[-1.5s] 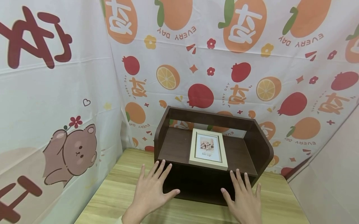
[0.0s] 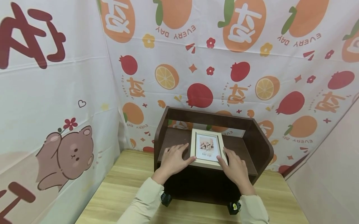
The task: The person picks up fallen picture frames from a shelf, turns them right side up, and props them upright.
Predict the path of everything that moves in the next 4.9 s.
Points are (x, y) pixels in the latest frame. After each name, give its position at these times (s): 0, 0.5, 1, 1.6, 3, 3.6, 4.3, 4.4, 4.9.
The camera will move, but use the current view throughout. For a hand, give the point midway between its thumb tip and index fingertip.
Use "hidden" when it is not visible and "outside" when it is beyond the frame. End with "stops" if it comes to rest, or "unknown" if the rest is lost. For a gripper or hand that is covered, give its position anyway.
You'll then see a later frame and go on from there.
cream picture frame: (208, 148) (208, 148) (209, 148) (209, 146) (209, 138) (211, 136) (212, 137) stops
right hand: (212, 152) (214, 153) (214, 155) (216, 155) (216, 151) (218, 150) (219, 152) stops

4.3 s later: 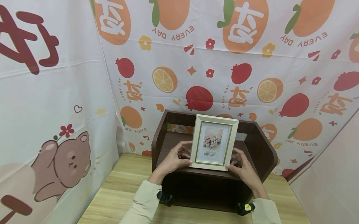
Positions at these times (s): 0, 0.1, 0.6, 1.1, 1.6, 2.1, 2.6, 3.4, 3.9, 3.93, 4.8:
left hand: (183, 152) (183, 152) (183, 154) (183, 157) (184, 159) (184, 159) (185, 162) (186, 164) stops

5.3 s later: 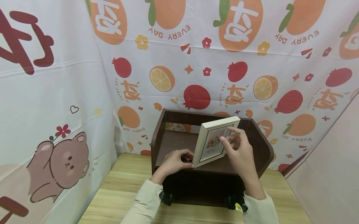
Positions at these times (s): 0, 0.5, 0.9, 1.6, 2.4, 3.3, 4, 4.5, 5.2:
cream picture frame: (215, 142) (215, 144) (216, 143) (215, 143) (219, 146) (225, 142) (232, 143) (234, 142) (237, 141)
left hand: (186, 163) (186, 165) (186, 165) (186, 165) (191, 167) (203, 166) (211, 170) (215, 168) (220, 169)
right hand: (215, 134) (203, 128) (199, 129) (199, 130) (205, 133) (219, 132) (225, 134) (228, 133) (234, 133)

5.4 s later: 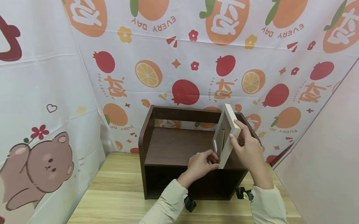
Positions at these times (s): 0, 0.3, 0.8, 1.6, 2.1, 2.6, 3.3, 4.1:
cream picture frame: (226, 136) (226, 136) (226, 136) (223, 135) (219, 135) (216, 136) stops
left hand: (210, 164) (210, 163) (208, 160) (199, 154) (193, 154) (190, 154) (191, 153) (189, 148)
right hand: (224, 128) (224, 128) (225, 128) (218, 128) (211, 128) (204, 129) (204, 129) (201, 127)

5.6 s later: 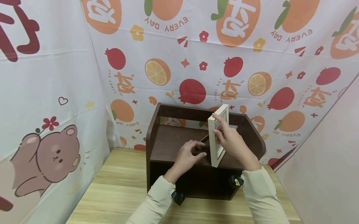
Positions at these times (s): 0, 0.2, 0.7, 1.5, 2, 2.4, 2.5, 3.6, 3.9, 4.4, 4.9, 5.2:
cream picture frame: (218, 136) (218, 135) (218, 136) (218, 136) (217, 135) (216, 135) (215, 135) (210, 135) stops
left hand: (196, 150) (200, 152) (204, 155) (200, 153) (194, 151) (190, 150) (189, 150) (181, 145) stops
right hand: (203, 123) (203, 123) (202, 122) (199, 121) (201, 114) (206, 113) (207, 113) (218, 113) stops

